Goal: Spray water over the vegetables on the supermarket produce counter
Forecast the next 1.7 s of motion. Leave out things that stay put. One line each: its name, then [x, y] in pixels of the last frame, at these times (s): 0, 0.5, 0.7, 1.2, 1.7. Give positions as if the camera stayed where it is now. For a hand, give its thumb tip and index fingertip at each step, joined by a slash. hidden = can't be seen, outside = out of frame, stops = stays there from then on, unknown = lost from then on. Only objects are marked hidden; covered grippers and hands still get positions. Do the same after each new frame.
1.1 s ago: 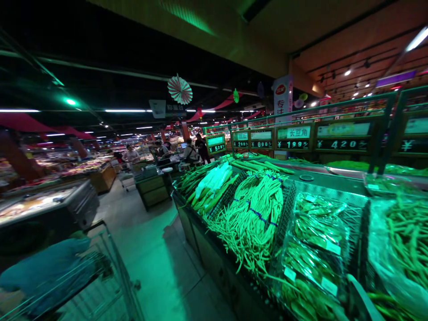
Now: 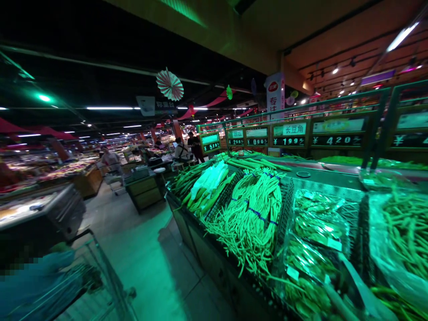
clear spray bottle: hidden [293, 261] [283, 254] [255, 261] [242, 260]

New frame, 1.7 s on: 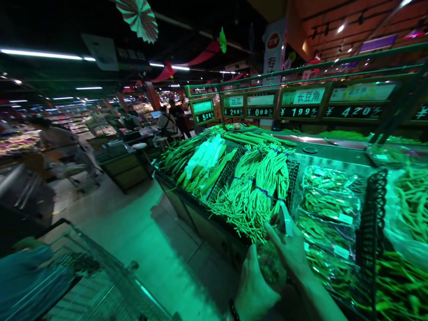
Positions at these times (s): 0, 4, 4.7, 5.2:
clear spray bottle: [276, 251] [296, 276] [207, 222] [195, 195]
left hand: [294, 299]/[268, 243] outside/[284, 270] [218, 249]/[207, 227] [193, 202]/[195, 201]
right hand: [265, 223]/[272, 210] [278, 245]/[281, 231] [192, 208]/[202, 200] [184, 180]/[193, 177]

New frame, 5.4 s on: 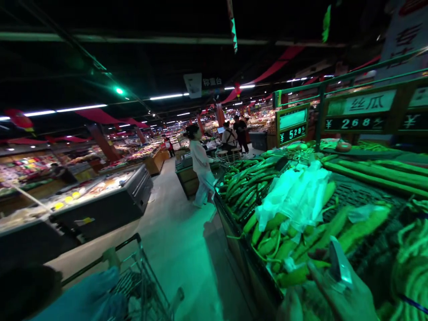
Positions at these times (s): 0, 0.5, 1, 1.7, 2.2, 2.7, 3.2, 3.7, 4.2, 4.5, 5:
clear spray bottle: [324, 294] [326, 249] [325, 241] [269, 221] [266, 221] [262, 218] [270, 197] [262, 190] [249, 182] [240, 189] [230, 191]
left hand: [310, 307]/[304, 295] [324, 270]/[311, 240] [333, 280]/[322, 239] [275, 253]/[271, 224] [273, 253]/[267, 224] [270, 244]/[265, 217] [273, 220]/[269, 200] [266, 211]/[262, 194] unknown
right hand: [310, 262]/[323, 244] [315, 216]/[327, 210] [321, 210]/[334, 209] [264, 199]/[271, 198] [261, 197]/[266, 197] [256, 195]/[267, 192] [265, 179]/[273, 179] [257, 173]/[265, 175] [246, 168]/[251, 170] [236, 175]/[241, 175] [226, 177]/[231, 177]

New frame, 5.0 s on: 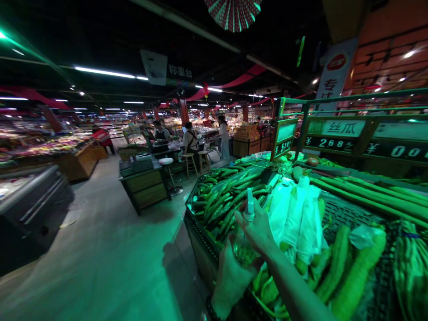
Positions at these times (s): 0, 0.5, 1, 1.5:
clear spray bottle: [245, 235] [249, 240] [219, 231] [186, 228]
left hand: [261, 252]/[245, 233] [268, 266]/[248, 242] [232, 254]/[219, 233] [195, 244]/[187, 231]
right hand: [236, 210]/[243, 209] [240, 216]/[245, 215] [213, 211]/[218, 210] [181, 210]/[186, 209]

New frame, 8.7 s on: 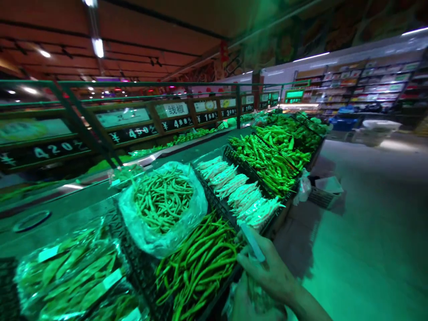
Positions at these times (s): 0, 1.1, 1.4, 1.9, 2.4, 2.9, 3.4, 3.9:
clear spray bottle: [259, 278] [233, 242] [224, 218] [208, 201] [212, 223] [223, 216] [244, 199] [247, 173]
right hand: [238, 256]/[236, 241] [211, 239]/[205, 231] [202, 207]/[203, 204] [187, 190]/[190, 187] [185, 214]/[188, 208] [202, 208]/[203, 203] [228, 187]/[231, 186] [236, 161]/[237, 159]

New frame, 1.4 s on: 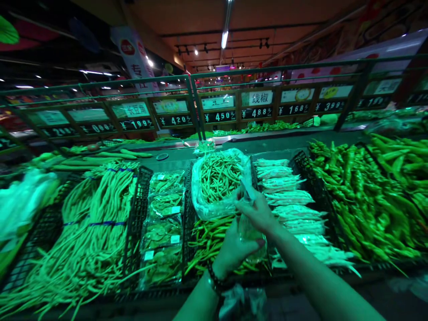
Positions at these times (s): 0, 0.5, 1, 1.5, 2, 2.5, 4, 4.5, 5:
clear spray bottle: [250, 226] [243, 200] [238, 222] [251, 224] [284, 223] [307, 196] [310, 221] [314, 202] [322, 231]
left hand: [266, 242]/[255, 217] [259, 217]/[249, 199] [253, 238]/[244, 216] [268, 248]/[257, 224] [302, 250]/[292, 219] [324, 220]/[312, 199] [328, 244]/[313, 222] [329, 226]/[317, 204] [338, 250]/[323, 227]
right hand: [235, 203]/[238, 200] [229, 181]/[234, 179] [219, 201]/[224, 196] [235, 203]/[238, 199] [271, 199]/[275, 200] [296, 174]/[301, 173] [299, 196]/[303, 196] [302, 179]/[306, 176] [307, 202]/[309, 191]

